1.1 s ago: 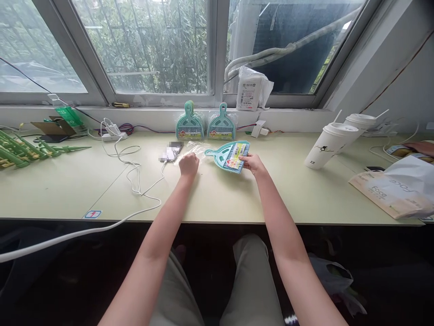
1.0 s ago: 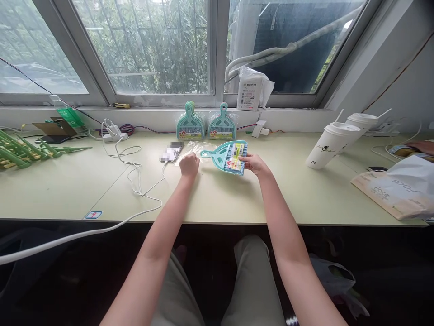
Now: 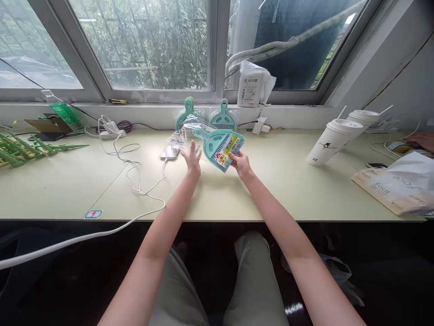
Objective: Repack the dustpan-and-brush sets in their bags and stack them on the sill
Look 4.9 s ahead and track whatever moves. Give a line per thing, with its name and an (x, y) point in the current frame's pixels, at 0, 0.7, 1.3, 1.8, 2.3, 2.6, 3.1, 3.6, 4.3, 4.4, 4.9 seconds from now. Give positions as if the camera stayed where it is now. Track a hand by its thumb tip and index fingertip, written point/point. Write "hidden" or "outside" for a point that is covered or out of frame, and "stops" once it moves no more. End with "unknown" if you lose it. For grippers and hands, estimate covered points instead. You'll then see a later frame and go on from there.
teal dustpan-and-brush set: (222, 148) (226, 141) (227, 142) (211, 146) (221, 151) (227, 147) (224, 144) (211, 138) (185, 124) stops
clear plastic bag: (203, 138) (216, 131) (224, 134) (207, 145) (220, 149) (227, 144) (224, 141) (211, 136) (185, 123) stops
right hand: (227, 151)/(229, 150) (231, 148)/(233, 146) (230, 152)/(233, 147) (232, 157)/(230, 150) (233, 157)/(239, 150) (235, 156)/(240, 150) (232, 155)/(242, 150) (222, 150)/(223, 144) (196, 134)/(199, 127) (196, 134)/(199, 127) (225, 128)/(231, 127)

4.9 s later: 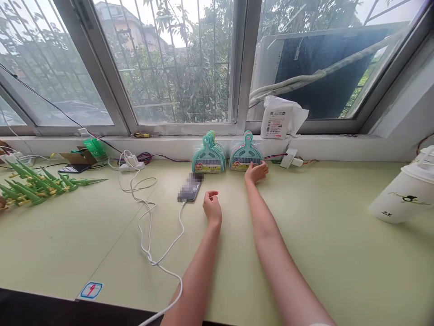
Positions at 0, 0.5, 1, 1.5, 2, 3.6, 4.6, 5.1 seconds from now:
teal dustpan: (246, 155) (248, 157) (249, 179) (260, 209) (245, 194) hidden (223, 188) (244, 197)
teal brush with blue bristles: (246, 156) (248, 158) (248, 179) (257, 205) (243, 192) hidden (223, 188) (243, 195)
colorful paper label: (241, 166) (246, 167) (247, 188) (254, 213) (244, 197) hidden (227, 194) (247, 205)
clear plastic bag: (246, 153) (248, 156) (249, 178) (261, 214) (247, 199) hidden (227, 193) (254, 206)
left hand: (214, 197)/(218, 194) (218, 197)/(222, 195) (225, 188)/(225, 187) (243, 204)/(238, 195) (231, 196)/(225, 188) unknown
right hand: (252, 162)/(259, 161) (264, 166)/(264, 166) (267, 182)/(267, 184) (273, 206)/(272, 201) (279, 199)/(269, 203) (244, 171)/(244, 166) (252, 173)/(247, 172) (255, 199)/(254, 202)

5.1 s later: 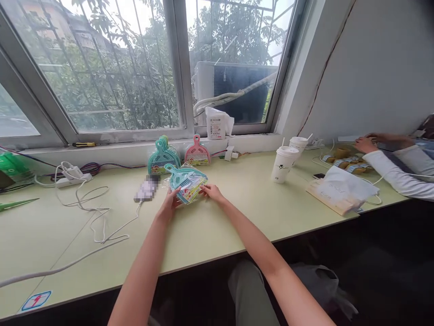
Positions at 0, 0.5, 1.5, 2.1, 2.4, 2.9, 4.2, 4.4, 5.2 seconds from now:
teal dustpan: (186, 183) (195, 181) (205, 176) (200, 189) (208, 195) (206, 199) (197, 199) (199, 200) (216, 200)
teal brush with blue bristles: (187, 183) (197, 181) (206, 175) (200, 188) (208, 195) (203, 198) (231, 195) (231, 196) (215, 198)
colorful paper label: (193, 191) (205, 184) (213, 178) (242, 179) (258, 188) stops
clear plastic bag: (188, 185) (192, 182) (158, 189) stops
left hand: (182, 188)/(180, 184) (185, 188)/(187, 190) (161, 184)/(145, 179) (190, 187)/(190, 186) (199, 191)/(200, 190) (194, 187)/(197, 192) (178, 189)/(179, 192) (183, 194)/(183, 199) (204, 202)/(202, 206)
right hand: (199, 186)/(200, 189) (206, 184)/(212, 179) (214, 179)/(217, 177) (242, 176)/(231, 177) (244, 173)/(230, 176) (202, 185)/(203, 189) (225, 188)/(229, 187) (225, 189)/(228, 187) (211, 192)/(212, 191)

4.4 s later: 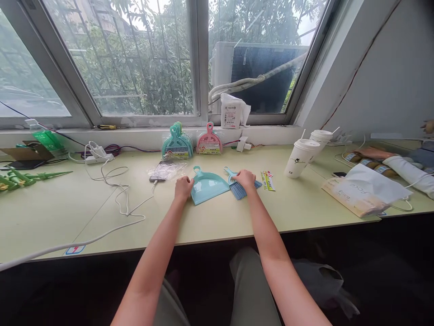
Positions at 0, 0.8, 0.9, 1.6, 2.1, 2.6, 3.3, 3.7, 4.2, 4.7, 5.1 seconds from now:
teal dustpan: (207, 187) (224, 188) (225, 186) (220, 188) (217, 189) (219, 190) (219, 190) (216, 181) (200, 174) (195, 173) (196, 174)
teal brush with blue bristles: (239, 186) (223, 186) (224, 185) (219, 188) (217, 190) (219, 191) (219, 191) (215, 183) (200, 175) (196, 173) (197, 174)
colorful paper label: (268, 181) (268, 181) (268, 181) (268, 181) (268, 181) (268, 181) (268, 181) (268, 181) (267, 180) (230, 174) (224, 176)
left hand: (193, 179)/(192, 184) (213, 188)/(210, 192) (211, 188)/(210, 183) (202, 187)/(208, 186) (201, 184)/(205, 184) (202, 188)/(207, 187) (203, 187)/(207, 187) (205, 175)/(205, 169) (193, 175)/(193, 173) (188, 174)/(187, 171) (189, 174)/(188, 171)
right hand: (233, 178)/(236, 177) (219, 180)/(220, 178) (217, 182)/(217, 180) (209, 183)/(210, 183) (206, 183)/(208, 183) (208, 186)/(210, 186) (209, 186)/(210, 186) (210, 174)/(213, 174) (249, 176)/(252, 171) (223, 179)/(219, 177) (224, 178)/(222, 175)

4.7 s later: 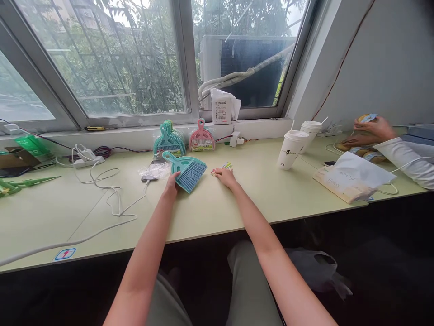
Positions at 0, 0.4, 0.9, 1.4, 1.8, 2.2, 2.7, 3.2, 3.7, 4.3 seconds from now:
teal dustpan: (188, 171) (189, 172) (192, 168) (192, 167) (201, 167) (202, 172) (202, 161) (200, 157) (193, 161) (198, 158)
teal brush with blue bristles: (189, 171) (189, 172) (191, 167) (191, 165) (200, 166) (201, 171) (202, 161) (200, 156) (193, 160) (197, 157)
colorful paper label: (222, 169) (216, 172) (196, 170) (197, 170) (205, 167) (206, 172) (205, 166) (204, 164) (198, 167) (201, 163)
clear plastic bag: (157, 170) (157, 170) (157, 170) (157, 170) (154, 173) (166, 169) (182, 151) (187, 149) (181, 149) (191, 152)
left hand: (181, 172)/(180, 169) (182, 173)/(180, 169) (188, 169)/(186, 166) (191, 175)/(188, 167) (173, 169)/(173, 164) (173, 173)/(174, 171) (188, 169)/(181, 158) (195, 168)/(198, 163) (190, 167)/(191, 162) (192, 167)/(186, 161)
right hand: (216, 175)/(213, 174) (217, 174)/(215, 171) (191, 179)/(190, 170) (202, 169)/(203, 166) (209, 169)/(210, 166) (210, 173)/(210, 169) (208, 166)/(210, 163) (206, 165)/(209, 163) stops

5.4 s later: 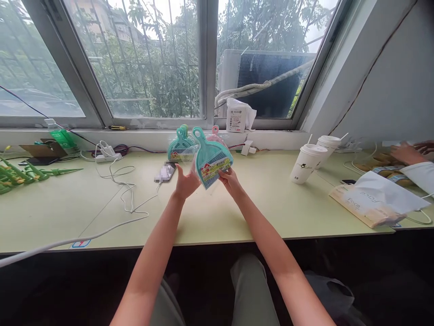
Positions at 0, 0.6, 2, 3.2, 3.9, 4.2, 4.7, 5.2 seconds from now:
teal dustpan: (212, 160) (207, 164) (200, 167) (214, 165) (208, 164) (199, 156) (181, 150) (179, 150)
teal brush with blue bristles: (212, 159) (207, 164) (200, 166) (214, 165) (208, 164) (199, 156) (181, 150) (179, 150)
colorful paper label: (216, 168) (209, 172) (203, 172) (215, 175) (208, 174) (199, 164) (181, 158) (179, 159)
clear plastic bag: (205, 163) (205, 164) (201, 169) (214, 164) (208, 163) (199, 155) (180, 148) (179, 149)
right hand: (218, 171)/(221, 166) (213, 173)/(214, 169) (221, 180)/(221, 165) (226, 173)/(231, 170) (220, 175)/(221, 170) (211, 166)/(212, 160) (194, 159)/(194, 155) (190, 158)/(193, 153)

